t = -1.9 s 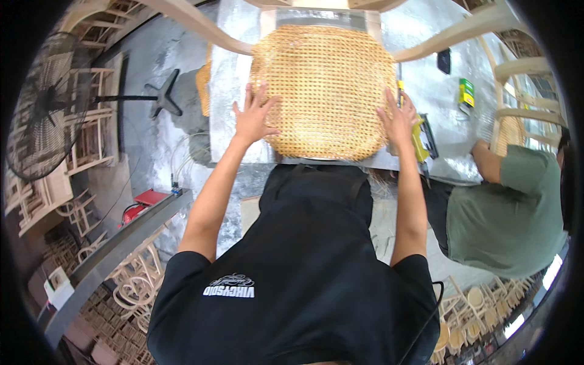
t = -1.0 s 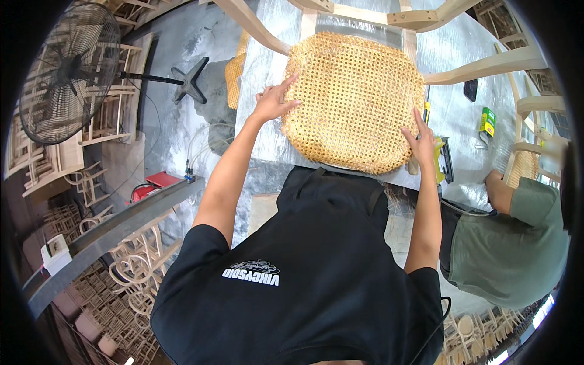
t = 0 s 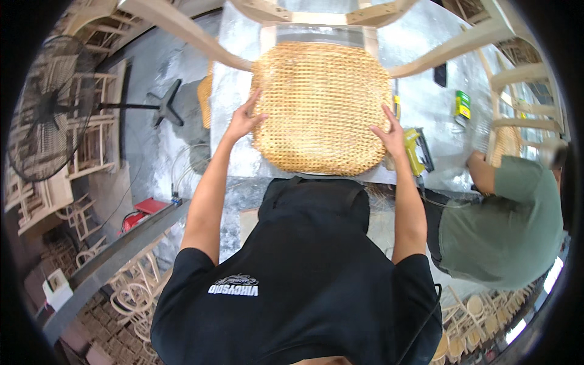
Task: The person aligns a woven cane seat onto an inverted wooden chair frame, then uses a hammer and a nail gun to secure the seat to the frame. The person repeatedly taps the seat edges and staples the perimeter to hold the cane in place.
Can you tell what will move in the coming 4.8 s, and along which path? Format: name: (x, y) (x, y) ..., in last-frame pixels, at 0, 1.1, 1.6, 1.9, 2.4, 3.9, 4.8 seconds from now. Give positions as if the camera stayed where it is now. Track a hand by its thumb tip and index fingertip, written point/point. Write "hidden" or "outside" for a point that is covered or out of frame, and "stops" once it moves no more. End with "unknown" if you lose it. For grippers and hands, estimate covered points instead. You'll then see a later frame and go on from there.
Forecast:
right hand: (368, 126)/(381, 102) (375, 127)/(387, 102) (373, 126)/(384, 103) (377, 124)/(386, 102) (377, 122)/(386, 98) (380, 123)/(391, 98) (326, 181)/(319, 162)

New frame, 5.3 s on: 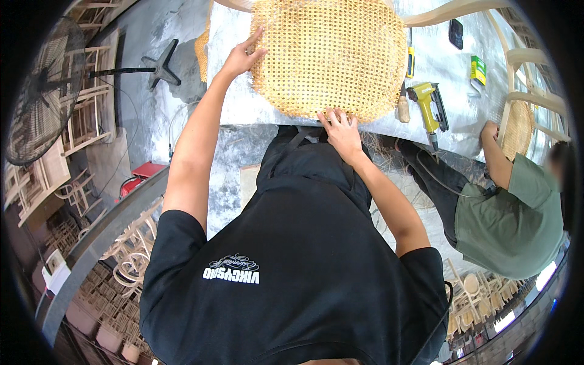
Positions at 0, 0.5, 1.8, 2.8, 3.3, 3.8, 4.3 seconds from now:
left hand: (270, 49)/(264, 26) (268, 50)/(263, 26) (308, 46)/(300, 25) (353, 6)/outside (352, 8)/outside (344, 36)/(342, 17) (347, 19)/(340, 1)

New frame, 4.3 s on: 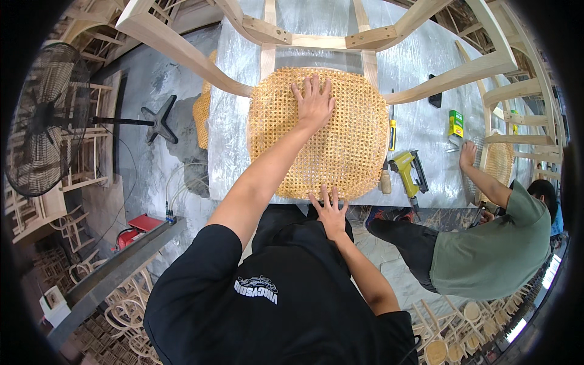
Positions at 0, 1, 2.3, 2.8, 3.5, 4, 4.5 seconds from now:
wooden-handled chisel: (385, 174) (385, 174) (357, 103) (362, 120) (320, 214) (321, 211) (321, 205)
left hand: (334, 97)/(327, 77) (345, 107)/(327, 77) (346, 109)/(330, 81) (344, 104)/(331, 83) (334, 97)/(323, 76) (332, 88)/(328, 74) (338, 67)/(326, 63)
right hand: (320, 212)/(308, 192) (320, 207)/(308, 191) (358, 116)/(367, 102) (360, 134)/(372, 121) (313, 223)/(326, 215) (316, 218)/(321, 221) (316, 213)/(318, 217)

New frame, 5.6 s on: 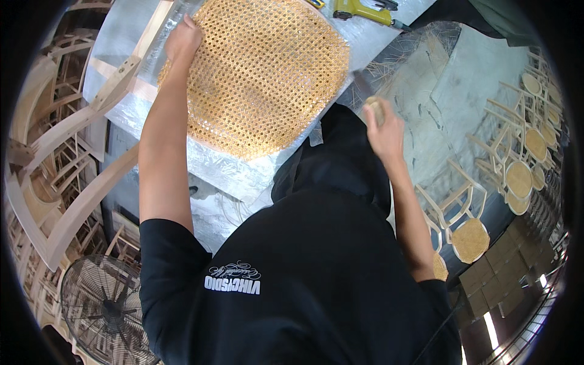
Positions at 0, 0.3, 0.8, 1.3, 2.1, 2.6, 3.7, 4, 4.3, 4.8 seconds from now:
wooden-handled chisel: (370, 97) (363, 44) stops
right hand: (364, 105)/(370, 97) (362, 58)/(372, 43) (343, 80)/(339, 81) (343, 90)/(340, 93) (344, 86)/(340, 89) (343, 122)/(344, 129) (347, 78)/(344, 79) (349, 81)/(346, 82) (346, 76)/(342, 77) (347, 82)/(343, 83)

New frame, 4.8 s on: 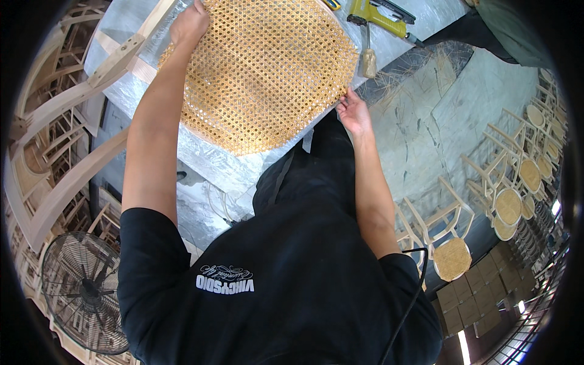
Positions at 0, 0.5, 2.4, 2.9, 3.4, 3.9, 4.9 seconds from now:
wooden-handled chisel: (367, 50) (367, 50) (324, 135) (321, 129) (318, 127) (316, 135) (310, 137)
right hand: (348, 87)/(344, 87) (340, 123)/(338, 125) (329, 145)/(335, 139) (323, 137)/(335, 138) (320, 135)/(331, 138) (319, 141)/(328, 142) (312, 141)/(319, 143)

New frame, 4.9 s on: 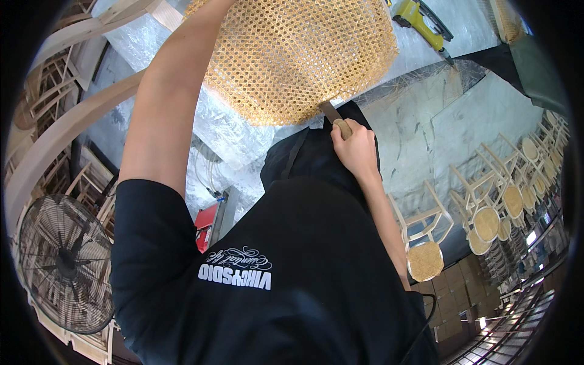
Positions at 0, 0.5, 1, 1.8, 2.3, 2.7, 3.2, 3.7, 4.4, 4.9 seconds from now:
wooden-handled chisel: (337, 120) (327, 124) (328, 124) (350, 115) (352, 107) (356, 108) (361, 107) (363, 107) (360, 97) (361, 92)
right hand: (335, 125)/(339, 128) (324, 130)/(332, 136) (323, 129)/(331, 134) (344, 122)/(354, 124) (349, 113)/(356, 114) (352, 116)/(361, 117) (356, 113)/(364, 114) (358, 116)/(369, 115) (357, 107)/(364, 109) (358, 102)/(366, 105)

